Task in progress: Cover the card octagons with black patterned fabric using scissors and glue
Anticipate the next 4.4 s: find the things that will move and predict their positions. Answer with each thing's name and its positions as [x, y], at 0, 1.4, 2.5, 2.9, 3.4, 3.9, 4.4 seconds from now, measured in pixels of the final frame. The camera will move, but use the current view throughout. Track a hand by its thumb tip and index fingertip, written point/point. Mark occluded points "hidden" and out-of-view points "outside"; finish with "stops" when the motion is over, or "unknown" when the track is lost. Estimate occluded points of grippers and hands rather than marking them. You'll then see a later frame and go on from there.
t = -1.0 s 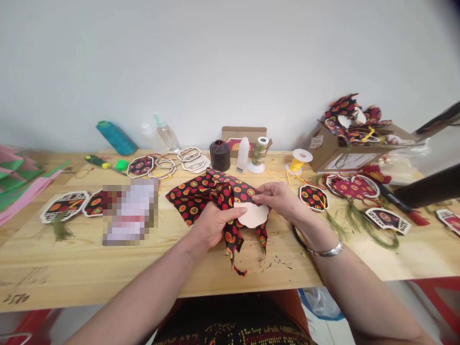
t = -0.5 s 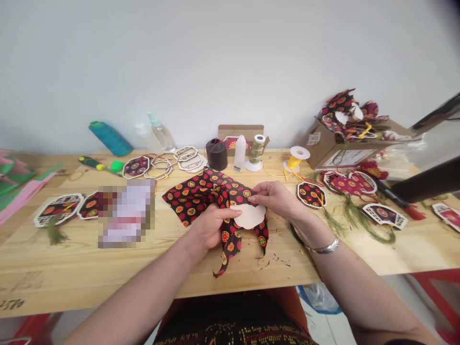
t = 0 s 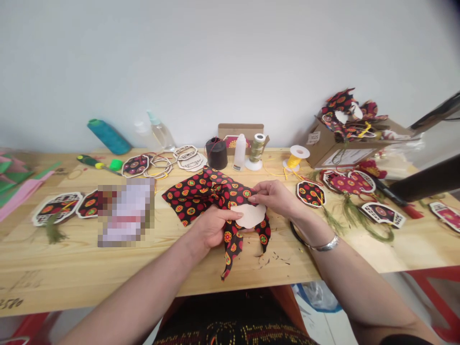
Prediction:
pale card octagon: [249, 215] [249, 216] [249, 217] [248, 216] [247, 219] [239, 203] [236, 200]
black patterned fabric: [211, 196] [213, 197] [214, 197] [213, 197] [210, 196] [207, 190] [204, 187]
black scissors: [295, 231] [295, 231] [295, 231] [295, 231] [295, 231] [295, 231] [298, 214]
left hand: [246, 215]/[248, 204] [252, 215]/[250, 204] [250, 216]/[248, 207] [247, 215]/[248, 207] [247, 214]/[246, 206] [237, 210]/[239, 201] [235, 207]/[237, 196]
right hand: [246, 199]/[248, 199] [247, 200]/[249, 200] [246, 202]/[250, 202] [245, 199]/[247, 201] [243, 203]/[239, 196] [283, 189]/[282, 190] [314, 231]/[308, 222]

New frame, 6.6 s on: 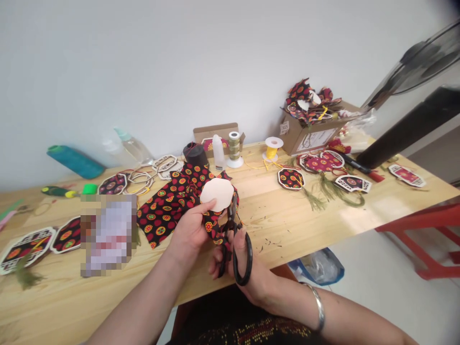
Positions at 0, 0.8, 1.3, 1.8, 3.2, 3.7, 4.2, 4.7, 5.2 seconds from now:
black scissors: [234, 238] [234, 232] [235, 231] [242, 229] [251, 228] [261, 220] [261, 222] [258, 226] [262, 213]
left hand: [219, 203]/[222, 193] [216, 205]/[227, 215] [218, 204]/[225, 197] [219, 205]/[225, 197] [221, 206]/[224, 197] [222, 207]/[226, 198] stops
right hand: [241, 226]/[219, 253] [234, 222]/[216, 246] [232, 223]/[221, 246] [247, 215]/[225, 236] [249, 213]/[235, 237] [261, 204]/[246, 234] [260, 209]/[249, 238] [257, 214]/[251, 239] [273, 196]/[260, 235]

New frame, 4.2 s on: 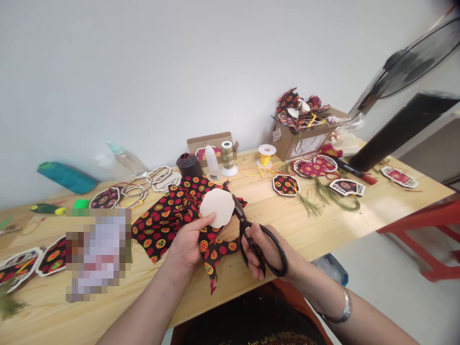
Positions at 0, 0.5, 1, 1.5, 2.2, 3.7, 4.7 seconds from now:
black scissors: [252, 236] [253, 239] [256, 227] [255, 208] [250, 205] hidden [256, 206]
right hand: [253, 220]/[244, 250] [250, 225]/[246, 251] [265, 206]/[254, 247] [253, 190]/[255, 226] [246, 194]/[253, 221] unknown

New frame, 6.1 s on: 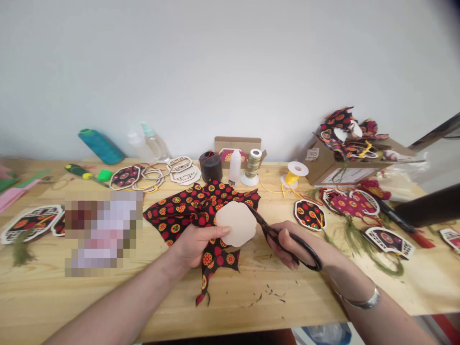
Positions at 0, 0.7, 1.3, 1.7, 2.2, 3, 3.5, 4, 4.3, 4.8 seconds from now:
pale card octagon: [236, 224] [238, 229] [240, 235] [240, 235] [240, 236] [240, 237] [241, 249] [236, 250] [236, 251] [238, 255]
black patterned fabric: [199, 208] [203, 209] [208, 211] [209, 211] [210, 211] [210, 212] [213, 218] [209, 217] [210, 216] [213, 218]
black scissors: [280, 238] [285, 237] [290, 240] [290, 239] [288, 240] [286, 240] [288, 246] [285, 239] [284, 241] [287, 243]
left hand: [234, 229]/[234, 222] [235, 232]/[238, 217] [234, 238]/[237, 222] [236, 238]/[238, 219] [235, 238]/[239, 223] [235, 239]/[238, 218] [236, 254]/[238, 240] [234, 256]/[236, 239] [232, 256]/[236, 241] [231, 258]/[236, 245]
right hand: [278, 231]/[280, 253] [282, 237]/[293, 254] [283, 250]/[296, 255] [279, 247]/[293, 254] [276, 246]/[292, 255] [276, 247]/[291, 254] [279, 254]/[295, 257] [277, 247]/[296, 251] [278, 256]/[297, 252] [279, 261]/[297, 253]

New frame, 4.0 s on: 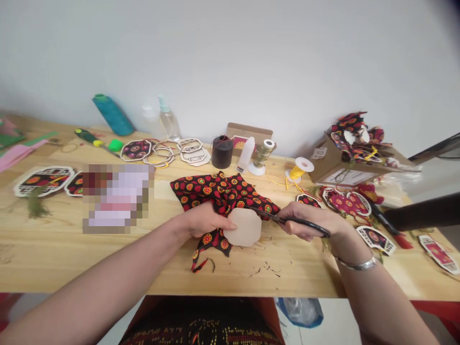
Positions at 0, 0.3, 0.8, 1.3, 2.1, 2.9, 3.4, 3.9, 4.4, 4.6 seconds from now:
pale card octagon: [242, 227] [242, 228] [243, 232] [243, 235] [244, 237] [237, 211] [238, 209] [242, 214] [244, 219] [243, 223]
black patterned fabric: [220, 196] [220, 195] [223, 197] [222, 199] [223, 200] [215, 190] [214, 188] [217, 189] [217, 193] [219, 195]
black scissors: [290, 221] [288, 223] [290, 226] [289, 229] [283, 229] [278, 200] [271, 208] [278, 219] stops
left hand: [241, 231]/[243, 218] [239, 231]/[242, 220] [237, 233]/[242, 224] [237, 236]/[242, 224] [238, 238]/[242, 227] [232, 215]/[239, 203] [235, 211]/[239, 200] [239, 216]/[243, 204] [238, 220]/[243, 207] [238, 221]/[241, 210]
right hand: [281, 228]/[296, 234] [281, 235]/[297, 235] [281, 240]/[296, 237] [283, 243]/[296, 237] [276, 247]/[291, 241] [277, 201]/[286, 206] [276, 206]/[278, 212] [244, 214]/[241, 208] [244, 210]/[243, 209] [244, 220]/[237, 208]

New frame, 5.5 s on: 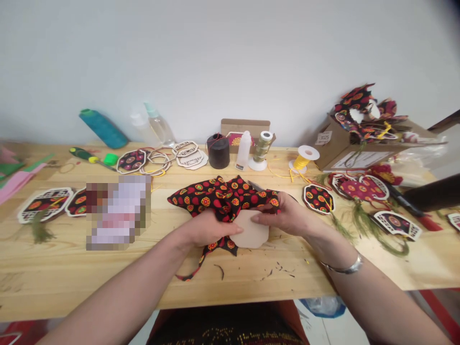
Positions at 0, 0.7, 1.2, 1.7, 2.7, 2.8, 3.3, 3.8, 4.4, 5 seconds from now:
pale card octagon: [249, 229] [259, 208] [264, 197] [263, 193] [251, 203] [250, 203] [244, 209] [244, 208] [243, 207] [238, 202]
black patterned fabric: [221, 198] [222, 200] [230, 182] [217, 187] stops
black scissors: [289, 196] [289, 196] [289, 196] [289, 196] [289, 196] [289, 196] [289, 196] [289, 196] [289, 196] [275, 203]
left hand: [244, 229]/[244, 215] [225, 183]/[239, 192] [204, 175]/[208, 157] [217, 193]/[219, 207] [237, 196]/[244, 190] [238, 197]/[244, 189] [245, 206]/[247, 191] [244, 208]/[249, 196] [244, 207]/[248, 197] [236, 202]/[243, 187]
right hand: [251, 221]/[245, 216] [263, 199]/[259, 198] [270, 190]/[265, 189] [269, 187]/[267, 187] [256, 196]/[252, 194] [255, 196]/[252, 195] [250, 201]/[246, 195] [251, 200]/[246, 195] [257, 190]/[254, 197] [288, 207]/[282, 203]

